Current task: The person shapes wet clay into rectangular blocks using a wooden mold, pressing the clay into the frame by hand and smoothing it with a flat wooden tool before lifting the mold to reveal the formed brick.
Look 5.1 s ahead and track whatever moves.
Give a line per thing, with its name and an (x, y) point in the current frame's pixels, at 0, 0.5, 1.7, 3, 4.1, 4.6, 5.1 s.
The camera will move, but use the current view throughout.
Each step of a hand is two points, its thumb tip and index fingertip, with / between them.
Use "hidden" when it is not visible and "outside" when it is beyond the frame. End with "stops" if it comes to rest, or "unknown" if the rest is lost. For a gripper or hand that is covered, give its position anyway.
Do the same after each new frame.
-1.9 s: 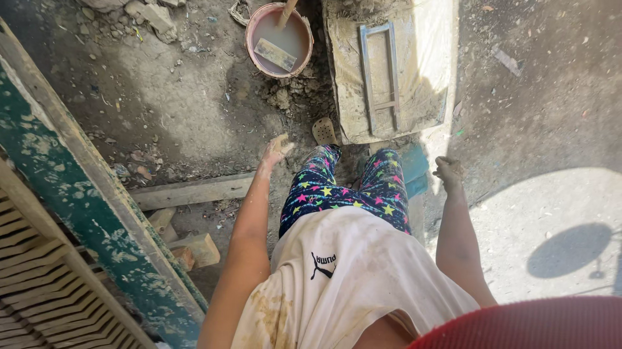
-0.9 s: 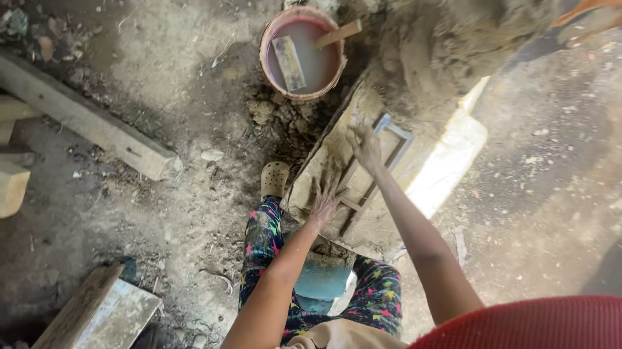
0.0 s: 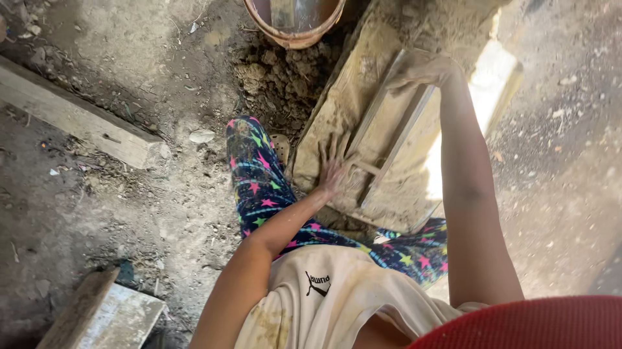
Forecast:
rectangular brick mold frame: (391, 124) (399, 126) (399, 176) stops
lump of wet clay: hidden hidden hidden outside (531, 203) (372, 114) (377, 129)
left hand: (354, 164)/(361, 151) (373, 157)/(370, 143) (413, 114)/(427, 44) outside unknown
right hand: (392, 84)/(386, 81) (381, 137)/(382, 128) (533, 82)/(520, 77) outside (509, 221)/(500, 183) (404, 114)/(389, 110) (363, 144)/(382, 113)

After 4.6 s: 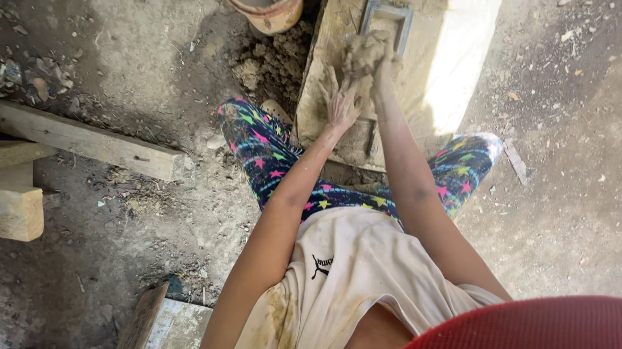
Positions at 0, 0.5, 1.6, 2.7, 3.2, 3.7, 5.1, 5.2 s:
rectangular brick mold frame: (377, 76) (377, 76) (377, 76) (376, 98) (378, 104) (385, 104) (382, 79) (382, 79)
lump of wet clay: (367, 53) (372, 61) (384, 90) (376, 98) (377, 102) (385, 98) (378, 89) (381, 94)
left hand: (367, 98)/(363, 78) (370, 112)/(359, 95) (364, 149)/(373, 141) (351, 144)/(340, 145) (353, 147)/(342, 141) (360, 144)/(353, 139) (394, 116)/(397, 102) (395, 128)/(398, 112)
right hand: (394, 37)/(381, 42) (361, 78)/(368, 37) (367, 95)/(383, 69) (372, 143)/(382, 145) (370, 153)/(381, 157) (383, 148)/(391, 151) (369, 106)/(377, 91) (361, 117)/(370, 103)

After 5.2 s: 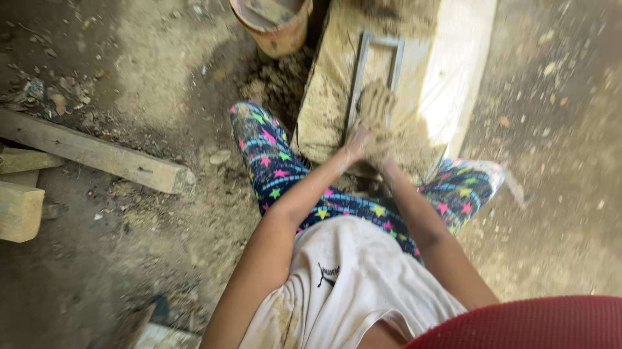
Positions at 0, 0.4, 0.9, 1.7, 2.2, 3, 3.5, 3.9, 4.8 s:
lump of wet clay: (375, 107) (379, 96) (388, 85) (376, 76) (376, 76) (376, 76) (376, 76) (376, 76) (366, 106)
left hand: (388, 138)/(391, 124) (367, 141)/(344, 112) (371, 139)/(357, 109) (375, 140)/(365, 101) (376, 133)/(365, 104) (306, 64)/(295, 47) (309, 54)/(299, 39) (311, 51)/(291, 34) (313, 60)/(307, 41)
right hand: (355, 129)/(364, 117) (412, 122)/(413, 122) (378, 48)/(395, 9) outside outside (425, 6)/outside outside unknown

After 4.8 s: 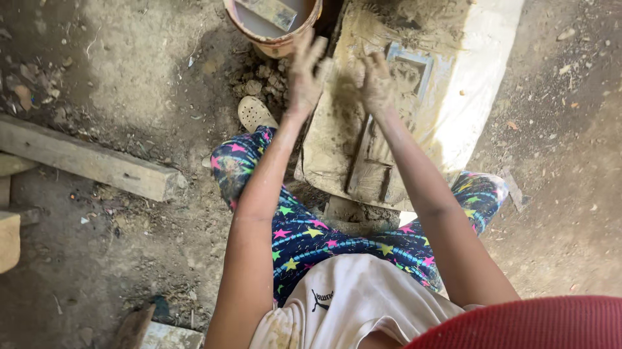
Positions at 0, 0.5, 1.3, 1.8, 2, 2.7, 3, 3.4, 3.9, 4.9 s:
lump of wet clay: (388, 122) (380, 131) (397, 120) (397, 120) (397, 120) (387, 97) (381, 114) (379, 122) (388, 112) (396, 107)
left hand: (332, 63)/(326, 40) (395, 120)/(391, 110) (380, 84)/(377, 80) (369, 65)/(371, 61) (366, 74)/(373, 62) (288, 32)/(288, 15) (356, 84)/(370, 53) (394, 129)/(397, 116) (385, 168)/(382, 159) (376, 173)/(367, 148)
right hand: (338, 90)/(348, 68) (353, 111)/(361, 98) (377, 166)/(387, 163) (399, 176)/(403, 175) (394, 178)/(396, 177) (391, 97)/(403, 83) (366, 98)/(389, 67) (361, 115)/(377, 102) (355, 172)/(363, 170) (430, 17)/(448, 4)

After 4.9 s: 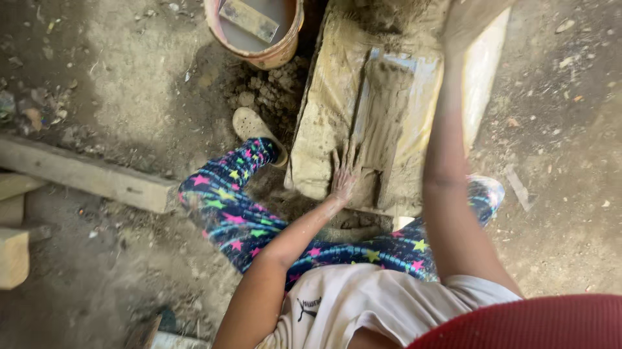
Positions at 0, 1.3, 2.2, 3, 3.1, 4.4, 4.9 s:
left hand: (372, 174)/(362, 149) (375, 164)/(368, 138) (258, 82)/(261, 58) (253, 79)/(256, 55) (255, 85)/(259, 60) (258, 90)/(259, 58) (285, 68)/(274, 55)
right hand: (416, 16)/(435, 1) (366, 69)/(394, 48) (374, 95)/(394, 77) (360, 126)/(381, 104) (370, 81)/(384, 71) (410, 105)/(417, 105) (472, 120)/(479, 139)

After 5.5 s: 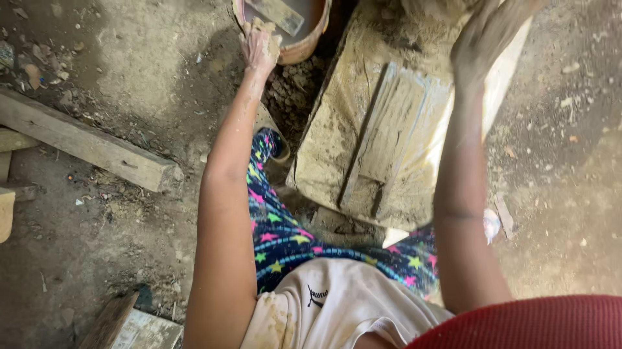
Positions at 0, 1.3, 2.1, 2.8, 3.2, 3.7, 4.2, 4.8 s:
flat wooden smoothing stick: hidden (260, 60) (358, 86) (373, 114) (352, 170) (356, 201) (437, 142) (328, 85)
left hand: (279, 42)/(274, 33) (252, 61)/(241, 58) (332, 80)/(317, 50) (330, 99)/(339, 85) (309, 157)/(311, 152) (327, 190)/(328, 170) (364, 159)/(369, 139) (321, 111)/(333, 103)

